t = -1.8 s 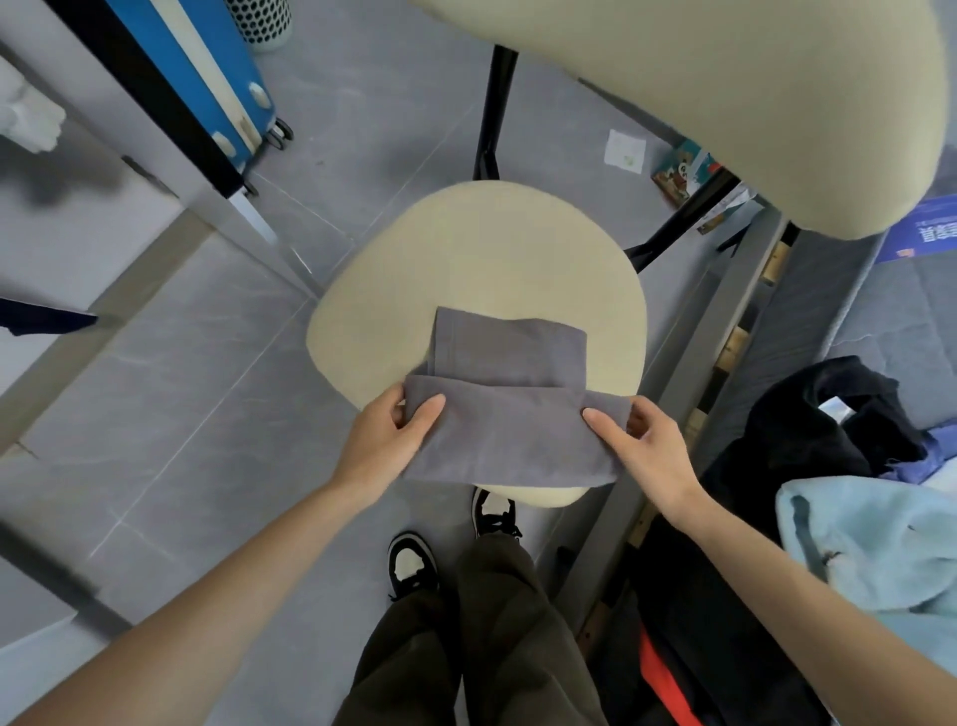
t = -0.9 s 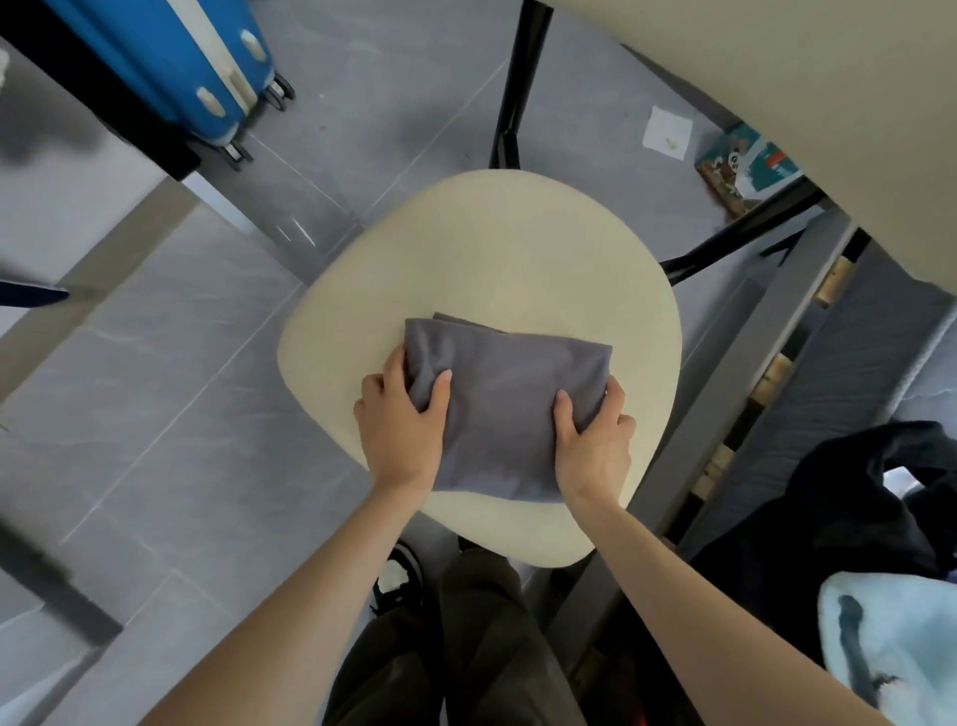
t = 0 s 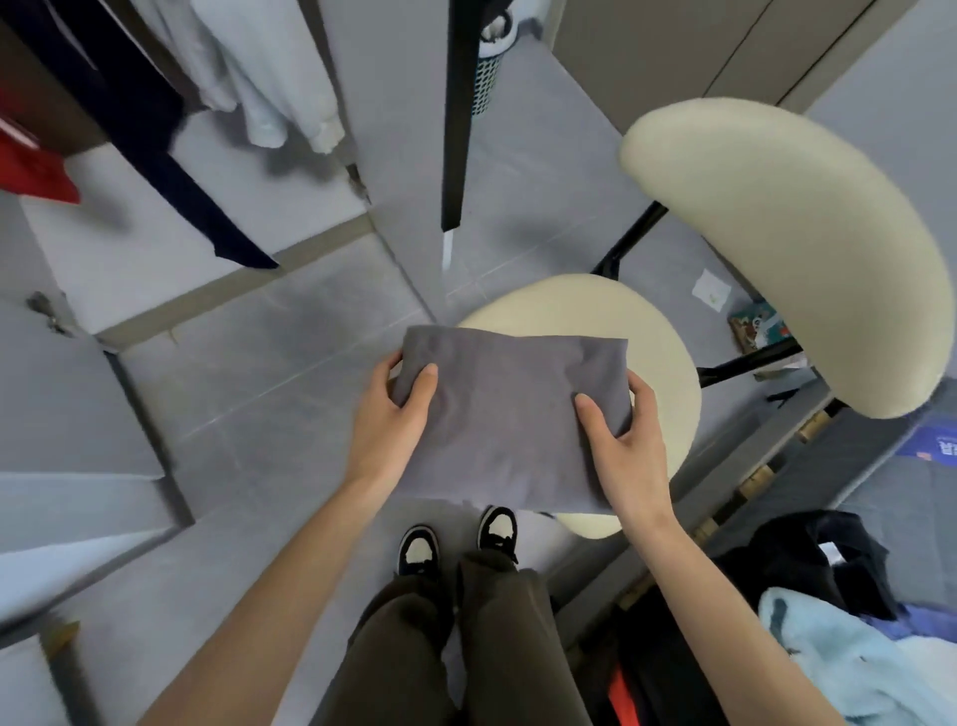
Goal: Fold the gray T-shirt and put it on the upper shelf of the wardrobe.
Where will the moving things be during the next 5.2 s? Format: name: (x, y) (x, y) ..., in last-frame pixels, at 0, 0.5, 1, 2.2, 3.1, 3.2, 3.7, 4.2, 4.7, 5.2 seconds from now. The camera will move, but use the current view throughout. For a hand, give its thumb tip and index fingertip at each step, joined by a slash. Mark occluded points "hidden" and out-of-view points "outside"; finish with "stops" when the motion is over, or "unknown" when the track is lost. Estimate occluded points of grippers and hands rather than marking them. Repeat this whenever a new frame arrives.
gray T-shirt: (510, 421) outside hidden hidden hidden hidden hidden hidden hidden hidden
left hand: (429, 367)/(409, 349) outside unknown
right hand: (582, 396)/(614, 368) (78, 162)/(153, 49) unknown

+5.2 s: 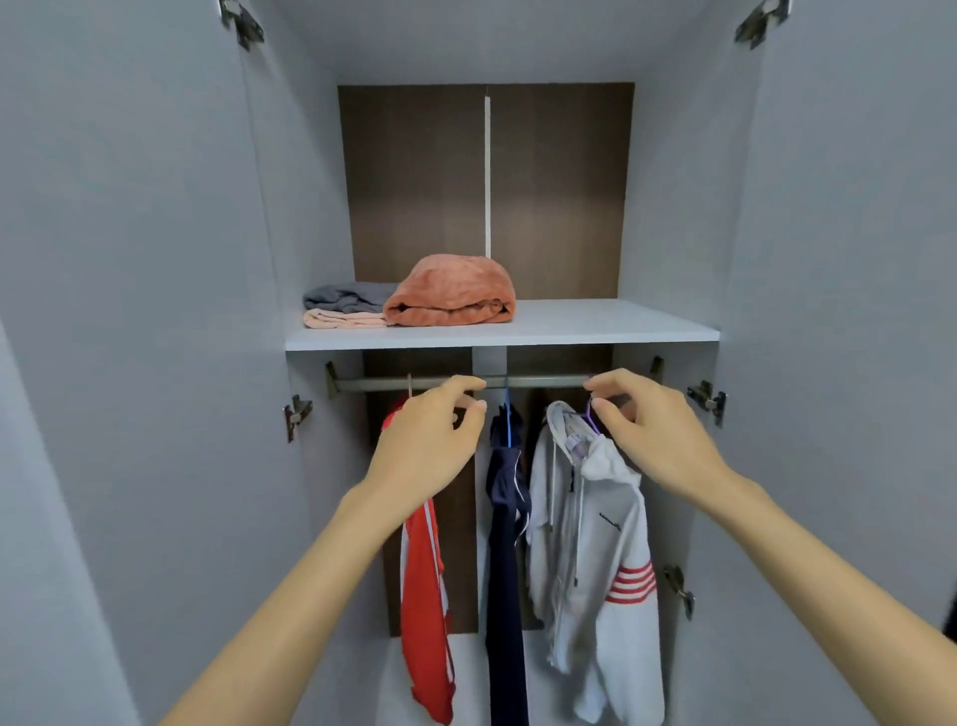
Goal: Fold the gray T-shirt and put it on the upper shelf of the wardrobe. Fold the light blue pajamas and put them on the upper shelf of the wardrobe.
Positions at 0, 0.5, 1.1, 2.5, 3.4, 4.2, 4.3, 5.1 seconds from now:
left hand: (481, 399)/(485, 375) outside unknown
right hand: (599, 398)/(584, 385) outside unknown

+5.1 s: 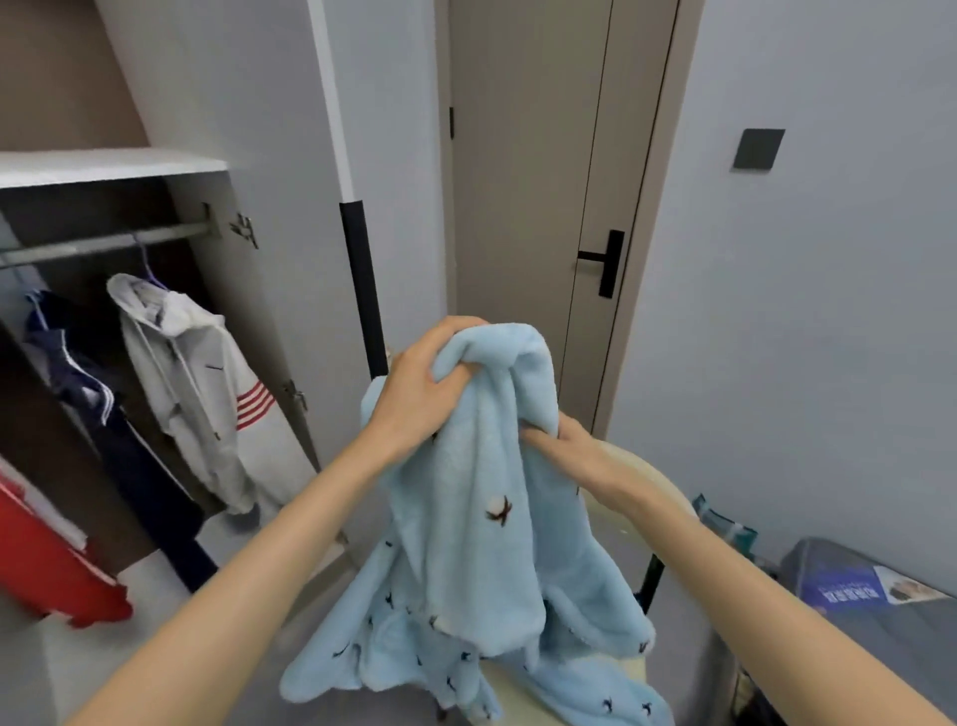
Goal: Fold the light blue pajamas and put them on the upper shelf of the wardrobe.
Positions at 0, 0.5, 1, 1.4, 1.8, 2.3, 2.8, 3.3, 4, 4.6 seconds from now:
light blue fleece pajama top: (481, 539) (454, 543) (519, 543) (470, 553) (450, 562) (420, 587) (353, 587) (375, 585) (524, 634) (563, 563)
left hand: (478, 347)/(501, 329) (363, 420)/(390, 350) (484, 418)/(495, 413) (486, 387)/(510, 377) (391, 443)/(444, 398) (425, 433)/(431, 429) (369, 385)/(367, 402) (318, 398)/(305, 435) (471, 423)/(469, 425) (523, 471)/(524, 476)
right hand: (513, 428)/(508, 408) (508, 424)/(495, 432) (553, 419)/(567, 405) (538, 499)/(542, 471) (524, 404)/(510, 391) (560, 436)/(547, 417) (450, 560)/(447, 525) (473, 407)/(481, 434) (646, 448)/(660, 472) (623, 494)/(632, 506)

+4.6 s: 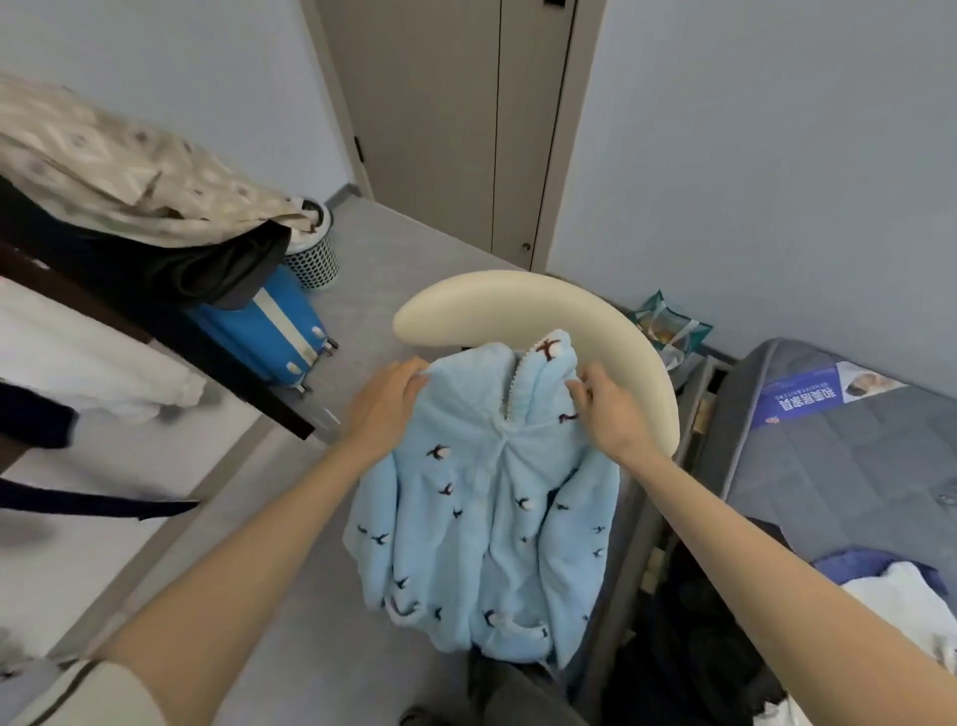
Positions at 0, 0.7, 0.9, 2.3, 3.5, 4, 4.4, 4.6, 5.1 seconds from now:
light blue fleece pajama top: (486, 501) (475, 486) (469, 498) (465, 523) (471, 514) (469, 509) (475, 507) (468, 510) (457, 505)
left hand: (419, 371)/(425, 371) (421, 408)/(418, 387) (429, 465)/(434, 442) (382, 566)/(368, 567) (422, 522)/(422, 526) (420, 489)/(417, 488) (408, 494)/(417, 493) (390, 491)/(410, 487) (364, 493)/(373, 492)
right hand: (574, 380)/(586, 396) (527, 407)/(523, 395) (520, 472)/(509, 463) (439, 522)/(434, 512) (456, 525)/(462, 539) (491, 476)/(507, 487) (511, 479)/(515, 461) (446, 452)/(449, 438) (405, 408)/(405, 414)

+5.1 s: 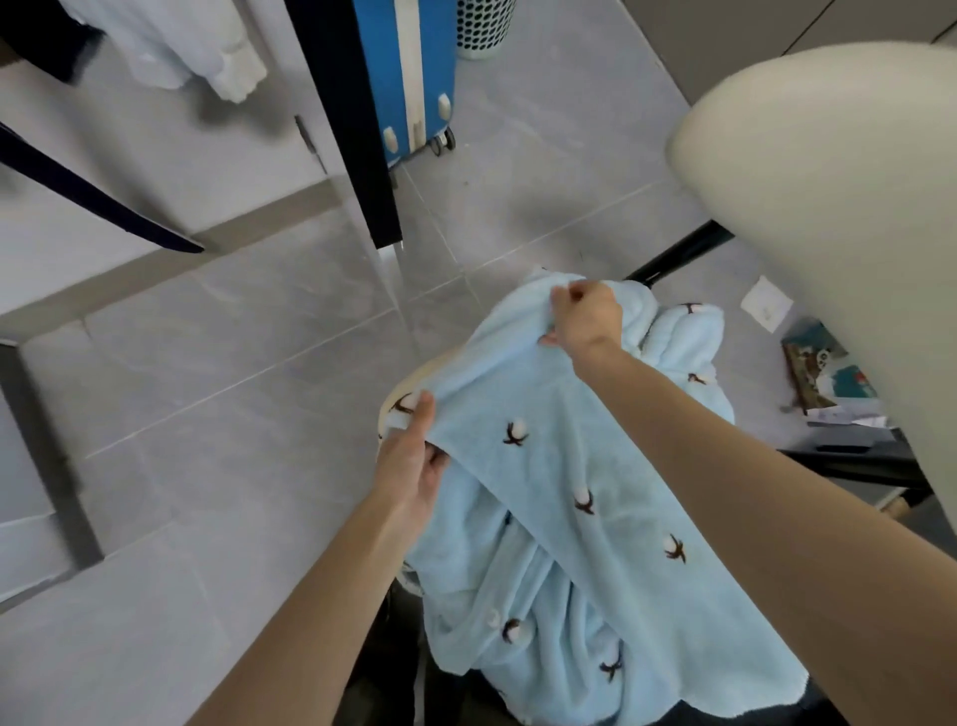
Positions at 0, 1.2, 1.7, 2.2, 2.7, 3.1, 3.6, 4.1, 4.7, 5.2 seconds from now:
light blue fleece pajama top: (576, 501) (596, 502) (570, 481) (621, 514) (670, 550) (674, 559) (628, 532) (614, 518) (653, 566) (612, 525)
left hand: (433, 391)/(445, 395) (590, 451)/(589, 389) (648, 571)/(696, 509) (669, 570)/(782, 554) (745, 678)/(831, 629) (728, 667)/(766, 618) (739, 664)/(717, 622) (704, 568)/(706, 570) (630, 418)/(626, 431) (564, 416)/(562, 386)
right hand: (557, 288)/(549, 298) (744, 463)/(755, 448) (704, 637)/(716, 616) (818, 692)/(847, 723) outside (913, 670)/(908, 683) (800, 647)/(793, 583) (737, 682)/(743, 647) (724, 502)/(703, 465) (679, 546)/(677, 481)

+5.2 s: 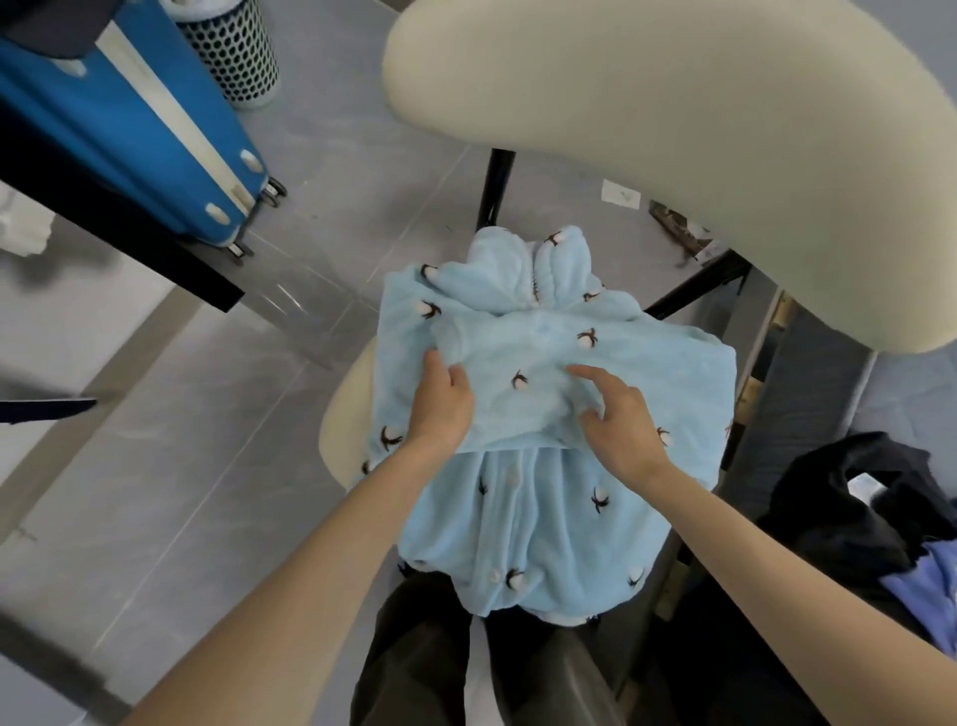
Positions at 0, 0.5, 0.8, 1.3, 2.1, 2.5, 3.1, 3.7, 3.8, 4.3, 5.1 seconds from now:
light blue fleece pajama top: (535, 427) (519, 417) (521, 418) (525, 414) (510, 402) (521, 437) (513, 444) (530, 403) (529, 399) (526, 377) (506, 443)
left hand: (449, 363)/(442, 340) (443, 378)/(446, 312) (483, 409)/(471, 351) (498, 302)/(465, 252) (439, 269)/(435, 249) (433, 361)/(465, 352) (456, 379)/(443, 338) (457, 267)/(469, 229) (459, 257)/(473, 219) (427, 208)/(456, 174) (398, 332)/(438, 312)
right hand: (594, 413)/(569, 364) (545, 422)/(547, 355) (566, 436)/(575, 366) (586, 301)/(607, 273) (548, 283)/(550, 253) (599, 343)/(580, 340) (558, 379)/(561, 323) (635, 279)/(614, 246) (643, 276)/(620, 243) (657, 244)/(629, 206) (643, 394)/(623, 355)

